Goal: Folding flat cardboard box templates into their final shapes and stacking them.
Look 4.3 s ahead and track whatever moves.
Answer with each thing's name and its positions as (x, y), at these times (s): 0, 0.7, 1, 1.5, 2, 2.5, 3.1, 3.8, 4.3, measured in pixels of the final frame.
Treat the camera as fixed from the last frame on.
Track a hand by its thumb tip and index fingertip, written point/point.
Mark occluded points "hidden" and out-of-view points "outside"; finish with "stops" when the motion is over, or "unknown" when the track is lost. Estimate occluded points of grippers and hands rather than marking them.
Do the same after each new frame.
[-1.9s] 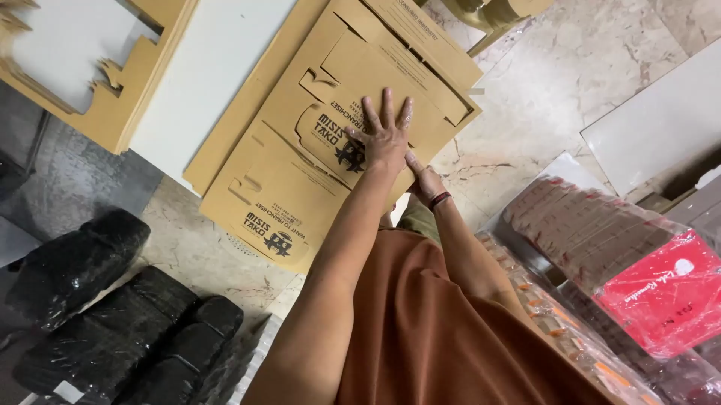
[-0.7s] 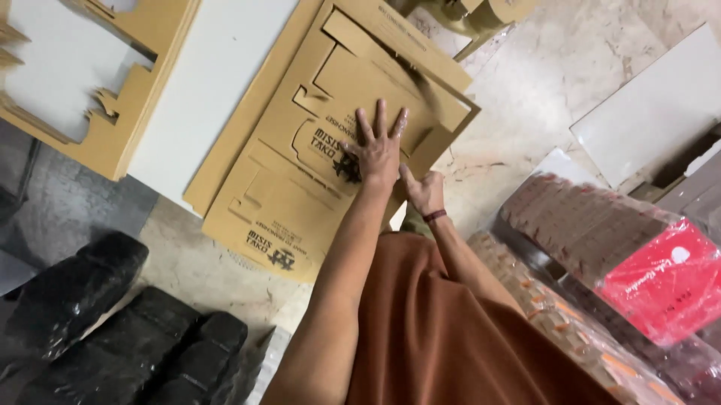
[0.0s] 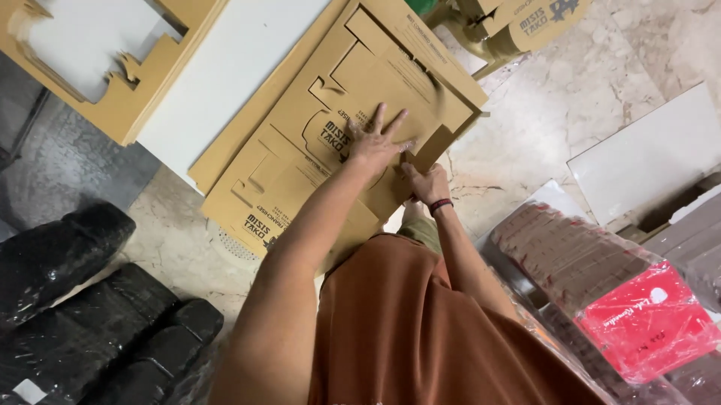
die-cut cardboard sheet frames: (330, 172) (326, 171) (324, 173) (328, 172) (328, 178) (323, 178) (328, 162) (335, 154) (347, 151)
bunch of printed cardboard box templates: (377, 99) (379, 99) (375, 102) (382, 104) (386, 109) (382, 117) (380, 112) (390, 98) (394, 94)
bunch of printed cardboard box templates: (284, 202) (284, 202) (282, 200) (282, 202) (284, 202) (279, 203) (290, 203) (289, 192) (315, 194)
left hand: (364, 153)/(411, 142) (383, 161)/(410, 141) (374, 164)/(391, 127) (374, 153)/(394, 125) (358, 179)/(374, 129) (359, 182)/(375, 128) (263, 248)/(264, 250) (272, 242)/(250, 242) (330, 170)/(306, 157)
right hand: (404, 165)/(406, 176) (399, 167)/(408, 175) (399, 171)/(401, 184) (389, 190)/(395, 184) (383, 193)/(381, 195) (363, 198)/(369, 196) (417, 167)/(417, 178) (441, 150)/(442, 154) (483, 110)/(483, 119)

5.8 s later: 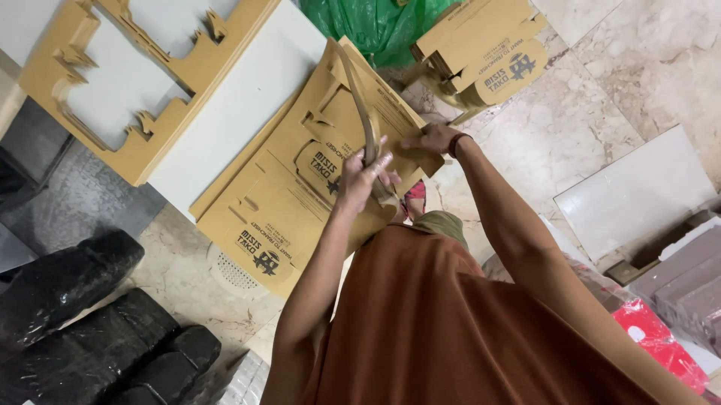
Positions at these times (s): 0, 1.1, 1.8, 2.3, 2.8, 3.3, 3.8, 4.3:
bunch of printed cardboard box templates: (377, 133) (376, 130) (376, 128) (384, 127) (566, 113) (596, 106) (525, 53) (489, 37)
left hand: (393, 158)/(388, 140) (372, 177)/(371, 153) (376, 175)/(373, 150) (376, 180)/(377, 157) (420, 129)/(420, 132) (512, 116)/(490, 72) (496, 102)/(481, 95) (468, 101)/(448, 82)
right hand: (410, 143)/(419, 140) (408, 136)/(420, 119) (400, 132)/(412, 127) (407, 140)/(415, 136) (577, 140)/(588, 152) (635, 104)/(633, 116) (540, 12)/outside (551, 25)/outside

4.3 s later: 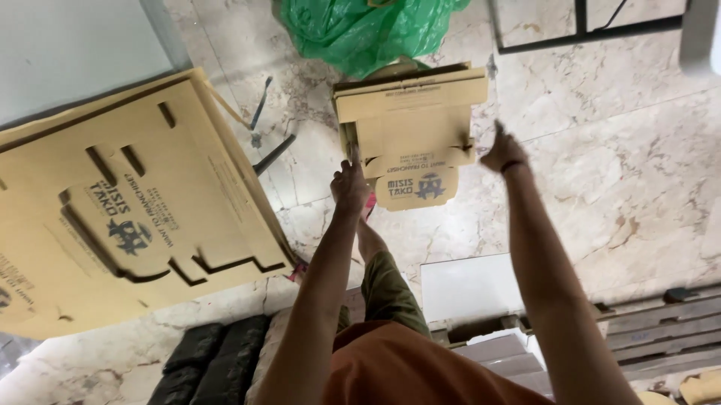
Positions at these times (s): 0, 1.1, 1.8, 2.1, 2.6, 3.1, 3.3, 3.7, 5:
die-cut cardboard sheet frames: (96, 225) (96, 225) (91, 225) (78, 232) (85, 229) (154, 190) (148, 206) (120, 220) (114, 221)
bunch of printed cardboard box templates: (412, 133) (385, 157) stops
bunch of printed cardboard box templates: (28, 259) (28, 259) (8, 258) outside (3, 264) (106, 212) (96, 219) (74, 234) (64, 237)
left hand: (364, 183)/(353, 150) (221, 346)/(222, 336) (90, 387)/(86, 364) (96, 377)/(93, 357) (94, 353)/(82, 344) (30, 330)/(32, 314) (31, 334)/(28, 315) outside (101, 303)/(37, 255)
right hand: (475, 153)/(489, 122) (332, 219)/(345, 204) (241, 182)/(253, 194) (233, 189)/(248, 164) (230, 207)/(239, 196) (190, 295)/(203, 290) (154, 296)/(164, 304) (137, 302)/(157, 286) (106, 313)/(135, 310)

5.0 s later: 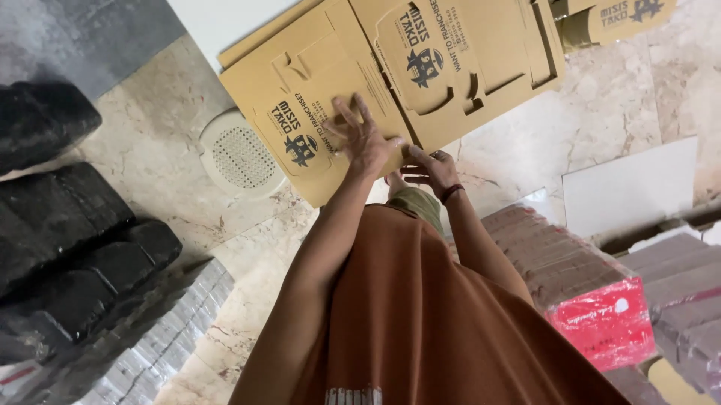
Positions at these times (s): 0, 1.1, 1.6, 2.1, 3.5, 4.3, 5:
bunch of printed cardboard box templates: (332, 113) (339, 114) (334, 114) (336, 114) (335, 108) (339, 102) (347, 107)
left hand: (399, 139)/(354, 96) (383, 155)/(381, 100) (383, 153)/(379, 98) (381, 151)/(378, 98) (340, 151)/(371, 122) (334, 151)/(364, 153) (336, 154)/(366, 148)
right hand: (409, 142)/(415, 153) (402, 156)/(393, 167) (389, 155)/(388, 175) (392, 147)/(390, 178) (348, 175)/(347, 183) (354, 157)/(348, 169) (355, 163)/(350, 175)

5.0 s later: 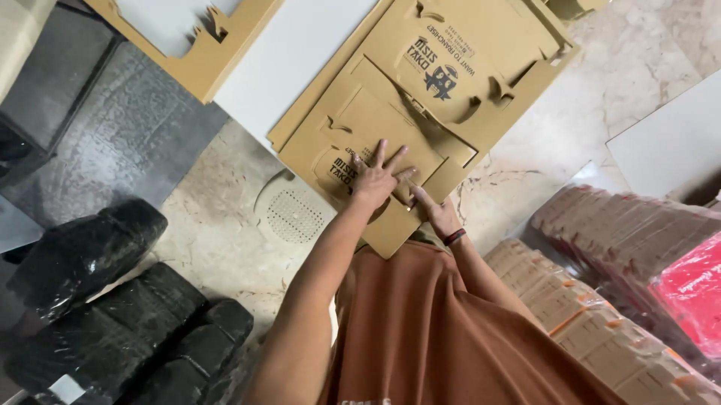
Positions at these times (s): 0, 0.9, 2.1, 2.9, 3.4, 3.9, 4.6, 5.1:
die-cut cardboard sheet frames: (415, 110) (406, 110) (419, 94) (431, 91) (440, 47) (441, 65) (461, 23) (491, 8)
bunch of printed cardboard box templates: (377, 144) (350, 167) (366, 150) (362, 142) (351, 127) (373, 134) (351, 87) (381, 139)
left hand: (384, 185)/(410, 171) (367, 209)/(339, 219) (370, 207)/(350, 225) (328, 197)/(324, 198) (281, 201)/(277, 194) (317, 158)/(320, 167) (324, 166)/(314, 156) (328, 104)/(312, 94)
right hand: (408, 185)/(406, 198) outside outside outside outside outside outside outside

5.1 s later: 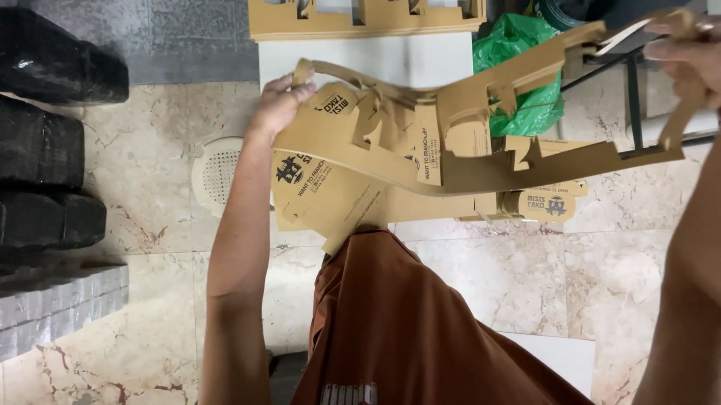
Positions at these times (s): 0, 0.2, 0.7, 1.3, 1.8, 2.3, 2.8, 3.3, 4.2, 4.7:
die-cut cardboard sheet frames: (445, 129) (451, 103) (393, 110) outside outside outside (345, 17) stops
bunch of printed cardboard box templates: (338, 174) (338, 174) (338, 174) (338, 174) (338, 174) (338, 174) (344, 169) (346, 166) (343, 162) (350, 148)
left hand: (314, 84)/(312, 75) (289, 69)/(287, 49) (229, 57)/(233, 46) outside (283, 7)/outside (284, 39)/outside (294, 133)/(271, 96) (316, 189)/(284, 160) (320, 137)/(288, 100) (303, 103)/(295, 93)
right hand: (644, 47)/(641, 28) (669, 51)/(668, 26) (575, 34)/(564, 20) outside outside (441, 46)/(449, 26) (404, 133)/(431, 108) (384, 154)/(396, 130) (370, 151)/(400, 135) (388, 136)/(404, 130)

